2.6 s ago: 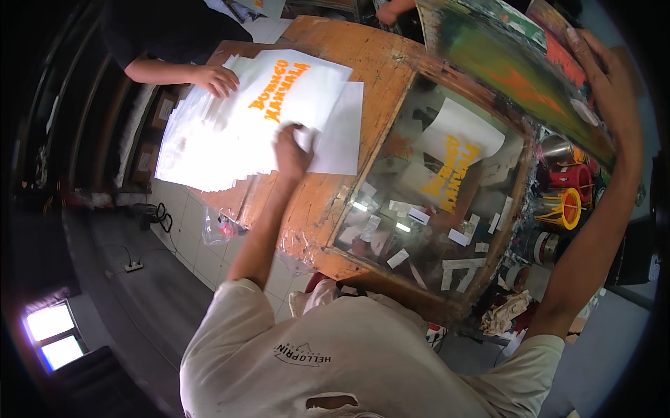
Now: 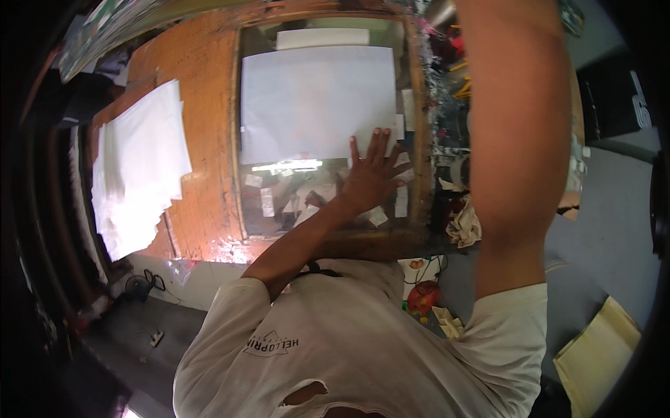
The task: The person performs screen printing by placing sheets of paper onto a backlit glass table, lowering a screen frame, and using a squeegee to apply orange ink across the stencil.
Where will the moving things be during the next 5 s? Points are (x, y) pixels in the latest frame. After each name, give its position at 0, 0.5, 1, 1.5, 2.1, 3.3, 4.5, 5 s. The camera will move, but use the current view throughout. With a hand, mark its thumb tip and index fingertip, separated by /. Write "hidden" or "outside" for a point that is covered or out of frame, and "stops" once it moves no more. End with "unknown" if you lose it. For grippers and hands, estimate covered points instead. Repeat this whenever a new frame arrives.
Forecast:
hinged screen printing frame: hidden hidden hidden hidden hidden (315, 91) (316, 89) (294, 94)
wooden squeegee: hidden hidden hidden hidden hidden (323, 159) (323, 28) (312, 166)

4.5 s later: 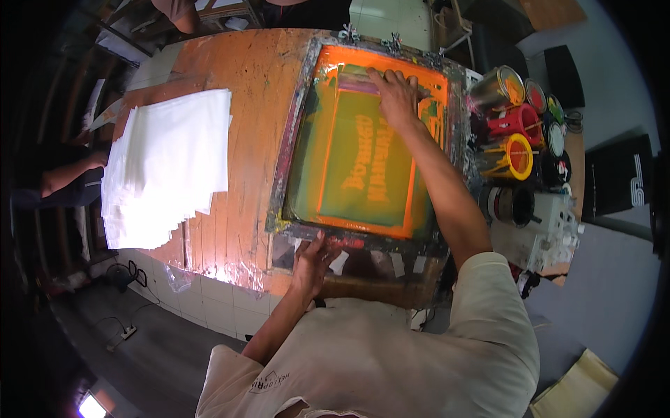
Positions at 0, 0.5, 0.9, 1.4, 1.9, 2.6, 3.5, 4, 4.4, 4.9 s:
hinged screen printing frame: (364, 144) (367, 157) (371, 154) (441, 56) (381, 35) (374, 51) (402, 84) (385, 72) (363, 57) (289, 39)
wooden squeegee: (379, 86) (371, 225) (383, 100) (415, 18) outside outside hidden hidden hidden hidden
white paper sheet: hidden hidden (360, 155) (326, 131) (130, 85) stops
white paper sheet: hidden hidden hidden hidden hidden (231, 165) (343, 151) (359, 156) stops
left hand: (317, 233)/(325, 240) (318, 236)/(325, 225) (299, 149)/(298, 149) (248, 136)/(240, 138) (233, 190)/(211, 179) (289, 198)/(284, 195) (399, 208)/(400, 178) (406, 233)/(411, 202) (417, 232)/(419, 202) (419, 236)/(419, 204)
right hand: (388, 93)/(370, 71) (358, 232)/(365, 199) (397, 102)/(438, 87) outside outside outside outside/(443, 11) unknown

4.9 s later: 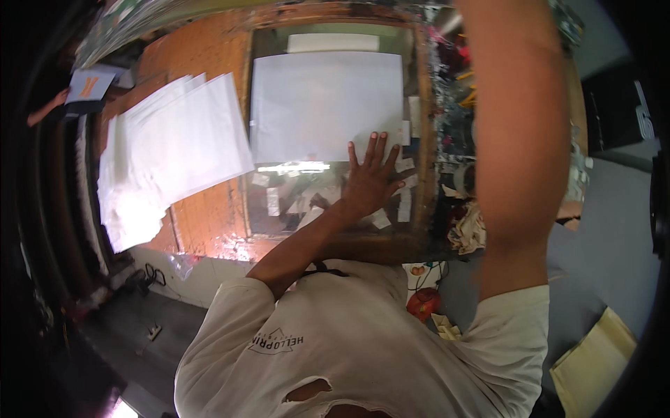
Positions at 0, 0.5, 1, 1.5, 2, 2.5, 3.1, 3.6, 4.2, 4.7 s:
hinged screen printing frame: (147, 19) (225, 7) (306, 14) (325, 96) (325, 92) (326, 91) (321, 90) (281, 90) outside outside
wooden squeegee: hidden hidden hidden (329, 149) (326, 129) (329, 30) (327, 75) (299, 140) outside outside
white paper sheet: (328, 107) (316, 115) (318, 128) hidden hidden hidden hidden hidden (306, 103) (73, 96)
left hand: (401, 182)/(396, 147) (372, 189)/(362, 155) (357, 192)/(351, 160) (283, 183)/(300, 183) (283, 185)/(300, 186) (283, 189)/(294, 198) (287, 189)/(295, 192) (256, 178)/(265, 167) (275, 111)/(266, 114) (194, 145)/(179, 145)

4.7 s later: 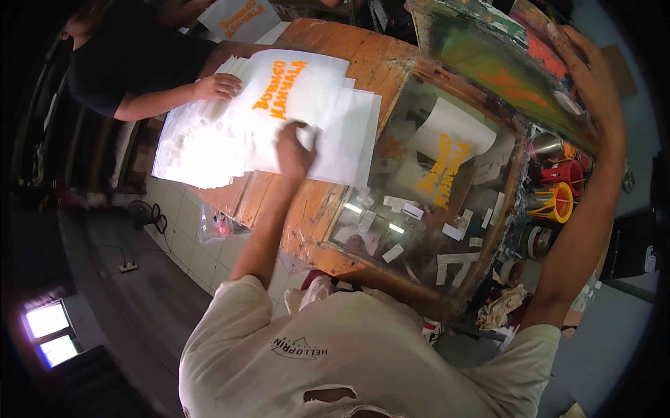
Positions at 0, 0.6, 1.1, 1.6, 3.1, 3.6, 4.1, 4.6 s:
hinged screen printing frame: (502, 71) (516, 93) (479, 49) (507, 72) hidden hidden (484, 159) (447, 161)
wooden squeegee: (539, 23) hidden hidden hidden hidden hidden (472, 163) (426, 213)
white paper sheet: (343, 136) (365, 144) (434, 166) (435, 168) (438, 170) (440, 185) (443, 208) hidden
left hand: (317, 135)/(303, 125) (409, 193)/(406, 168) (450, 236)/(461, 213) (458, 249)/(468, 219) (427, 238)/(429, 207) unknown
right hand: (554, 33)/(557, 35) (543, 37)/(550, 67) (543, 45)/(543, 43) (556, 58)/(550, 59) (544, 47)/(548, 71) (540, 50)/(542, 72) (472, 161)/(487, 137) (427, 213)/(427, 189)

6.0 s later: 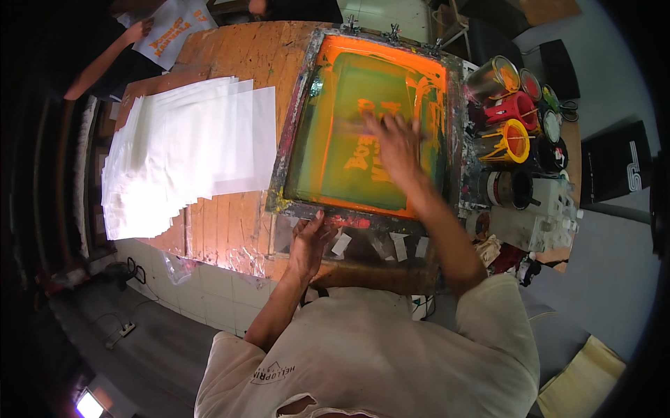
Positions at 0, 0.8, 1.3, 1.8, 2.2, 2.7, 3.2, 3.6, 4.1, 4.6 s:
hinged screen printing frame: (368, 131) (373, 81) (396, 7) (405, 30) (381, 27) (423, 54) (384, 20) (390, 18) (327, 8) (358, 84)
wooden squeegee: (377, 130) (406, 39) outside outside outside hidden hidden hidden hidden hidden
white paper sheet: hidden (369, 142) (293, 118) (181, 109) stops
white paper sheet: hidden hidden hidden (265, 133) (250, 140) (363, 135) (365, 143) stops
left hand: (318, 212)/(323, 220) (306, 133)/(293, 134) (225, 124)/(220, 127) (278, 162)/(266, 154) (310, 163)/(301, 151) (407, 191)/(411, 165) (417, 216)/(421, 186) unknown
right hand: (387, 137)/(368, 112) (422, 22)/(460, 50) outside outside outside outside/(455, 5) outside/(452, 3) outside/(456, 7) outside/(444, 1) unknown

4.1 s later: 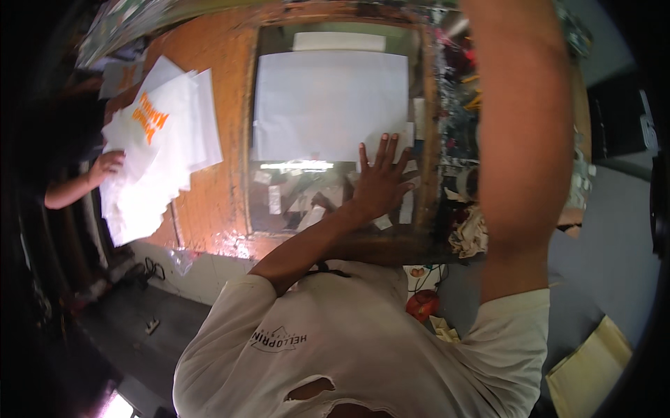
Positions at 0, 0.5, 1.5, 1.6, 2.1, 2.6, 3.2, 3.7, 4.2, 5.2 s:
hinged screen printing frame: (147, 19) (252, 53) (331, 95) (330, 94) (333, 90) (329, 92) (305, 94) (214, 48) outside outside
wooden squeegee: hidden hidden (332, 161) (332, 157) (336, 36) (358, 21) (319, 165) outside hidden hidden
white paper sheet: (331, 107) (326, 110) hidden hidden hidden hidden hidden (295, 116) (217, 116) (108, 199)
white paper sheet: hidden hidden hidden hidden hidden hidden hidden (177, 128) (177, 128) (236, 125)
left hand: (409, 185)/(407, 149) (366, 193)/(356, 161) (286, 185)/(302, 185) (285, 185)/(302, 185) (287, 186)/(298, 194) (290, 190)/(296, 196) (274, 183)/(284, 181) (260, 109)/(251, 112) (200, 122)/(198, 126) (311, 141)/(296, 116)

